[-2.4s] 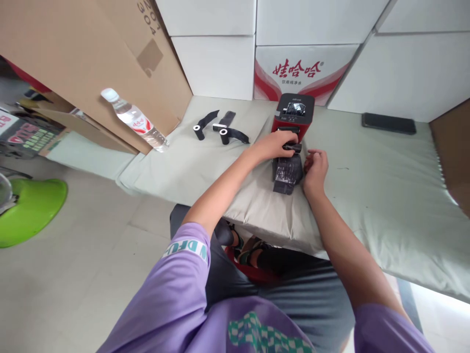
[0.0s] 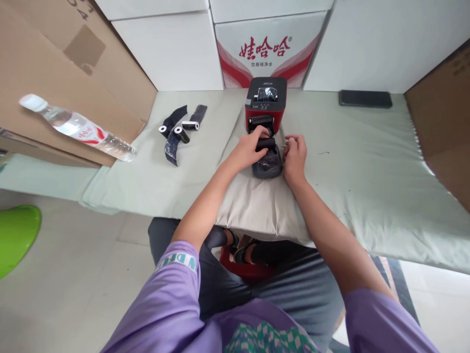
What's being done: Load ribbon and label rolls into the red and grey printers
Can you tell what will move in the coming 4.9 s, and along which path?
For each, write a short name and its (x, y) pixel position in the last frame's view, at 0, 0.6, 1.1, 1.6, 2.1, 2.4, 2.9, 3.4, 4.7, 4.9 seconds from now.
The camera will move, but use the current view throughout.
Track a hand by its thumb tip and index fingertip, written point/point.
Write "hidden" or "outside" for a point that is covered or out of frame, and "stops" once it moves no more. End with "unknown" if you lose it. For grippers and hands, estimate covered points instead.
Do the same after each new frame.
small grey printer: (267, 164) (267, 164) (266, 161) (264, 162) (263, 162) (263, 162) (264, 161) (261, 158) (272, 153) (273, 153)
left hand: (263, 151)/(271, 137) (262, 147)/(265, 145) (252, 133)/(249, 131) (252, 131)/(256, 128) (260, 145)/(263, 136) (260, 148)/(266, 135) (253, 140)/(257, 139) (251, 141)/(257, 145) (250, 153)/(264, 151) (250, 154)/(264, 152)
right hand: (292, 135)/(286, 141) (292, 133)/(285, 140) (281, 140)/(280, 143) (282, 143)/(282, 140) unknown

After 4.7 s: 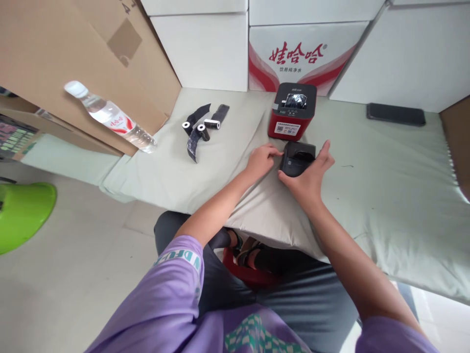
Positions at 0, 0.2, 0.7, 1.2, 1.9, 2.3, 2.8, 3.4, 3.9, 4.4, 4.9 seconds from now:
small grey printer: (297, 161) (298, 161) (295, 161) (288, 163) (287, 164) (286, 162) (287, 161) (286, 161) (286, 161) (284, 168) (285, 168)
black ribbon roll with scuffed tail: (203, 132) (203, 132) (203, 132) (203, 132) (203, 132) (203, 132) (203, 132) (203, 132) (201, 132) (289, 140) (289, 151)
black ribbon roll with white core: (290, 155) (290, 155) (290, 155) (290, 155) (294, 152) (294, 150) (245, 118) (223, 130) stops
left hand: (270, 157)/(284, 157) (269, 159)/(284, 158) (268, 151)/(280, 151) (274, 148)/(286, 138) (281, 157)/(286, 152) (281, 156)/(284, 153) (241, 127)/(242, 117) (221, 134)/(228, 125) (207, 133)/(205, 128) (283, 146)/(281, 134) (279, 155)/(288, 148)
right hand: (279, 170)/(326, 139) (278, 171)/(328, 140) (276, 172)/(329, 140) (273, 179)/(317, 143) (270, 176)/(313, 144) (271, 175)/(312, 143) (270, 175)/(312, 143) (271, 175)/(310, 142) (271, 176)/(308, 143) (288, 163)/(322, 136) (308, 150)/(330, 137)

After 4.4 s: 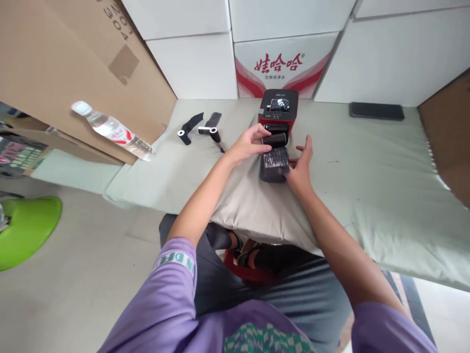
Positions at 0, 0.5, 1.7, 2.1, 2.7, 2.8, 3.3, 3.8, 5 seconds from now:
small grey printer: (274, 167) (274, 167) (275, 166) (278, 166) (278, 166) (278, 167) (280, 167) (279, 164) (334, 130)
black ribbon roll with scuffed tail: (273, 140) (277, 150) (276, 155) hidden hidden hidden hidden hidden hidden
left hand: (269, 146)/(267, 136) (269, 155)/(276, 148) (270, 140)/(266, 135) (268, 147)/(278, 142) (274, 152)/(280, 143) (274, 151)/(279, 144) (264, 150)/(267, 154) (265, 150)/(268, 154) (259, 109)/(263, 108)
right hand: (276, 162)/(306, 135) (295, 149)/(315, 135) (288, 145)/(291, 135) (290, 147)/(287, 143) (283, 153)/(286, 145) (284, 153)/(286, 144) (294, 153)/(292, 147) (270, 177)/(296, 153) (286, 126)/(302, 103)

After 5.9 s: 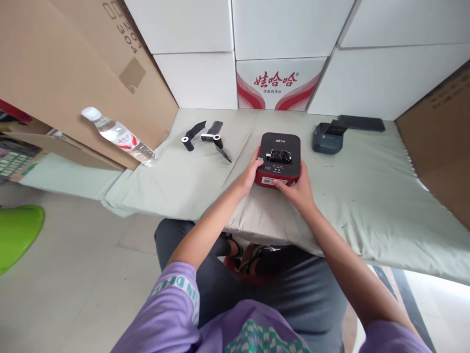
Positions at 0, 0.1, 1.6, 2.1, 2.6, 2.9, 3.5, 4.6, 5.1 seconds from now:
black ribbon roll with wrinkled tail: hidden hidden hidden hidden hidden (277, 148) (277, 148) (266, 130) (196, 146)
right hand: (274, 179)/(293, 155) (300, 157)/(303, 146) unknown

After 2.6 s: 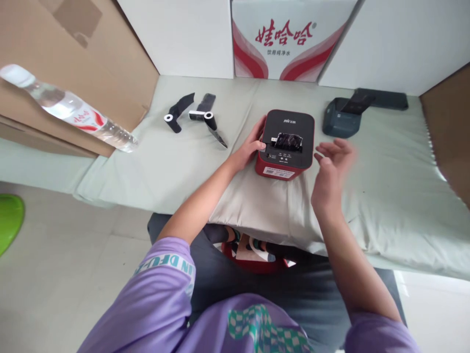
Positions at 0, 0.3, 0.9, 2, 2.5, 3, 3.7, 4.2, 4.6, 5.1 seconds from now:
black ribbon roll with white core: (211, 121) (211, 121) (211, 121) (211, 121) (211, 121) (211, 121) (264, 62) (290, 128) (301, 123) (289, 128)
black ribbon roll with wrinkled tail: hidden (288, 133) (288, 133) (274, 106) (182, 128) (184, 130) (188, 136) stops
left hand: (265, 145)/(270, 115) (265, 143)/(268, 113) (265, 128)/(267, 115) (270, 119)/(269, 106) (189, 134)/(182, 133) (189, 122)/(180, 115) (255, 74)/(252, 71) (285, 133)/(287, 124) (300, 130)/(297, 114) (278, 134)/(290, 126)
right hand: (319, 158)/(328, 146) (308, 152)/(310, 146) (316, 127)/(313, 147) (311, 126)/(307, 147) stops

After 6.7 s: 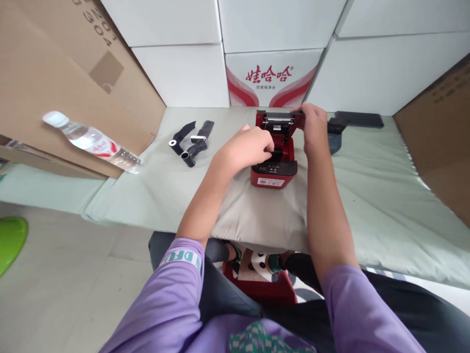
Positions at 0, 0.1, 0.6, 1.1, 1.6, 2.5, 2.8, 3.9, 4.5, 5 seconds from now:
small grey printer: (334, 137) (334, 137) (334, 137) (334, 137) (334, 137) (334, 137) (334, 137) (334, 137) (325, 135) (297, 155)
red printer with black lid: (275, 157) (275, 157) (274, 161) (274, 158) (274, 159) (274, 158) (274, 158) (270, 120) stops
left hand: (268, 154)/(269, 163) (267, 155)/(269, 164) (276, 143)/(269, 151) (263, 150)/(269, 135) (260, 154)/(267, 136) (255, 178)/(275, 143) (263, 188)/(262, 137) (271, 137)/(268, 111) (269, 134)/(261, 107) unknown
right hand: (302, 98)/(289, 114) (299, 99)/(292, 115) (282, 132)/(283, 123) (283, 146)/(278, 136) (286, 151)/(279, 144) (283, 155)/(281, 148) (277, 186)/(279, 139) (266, 127)/(281, 105) (311, 134)/(355, 117) (280, 166)/(326, 142)

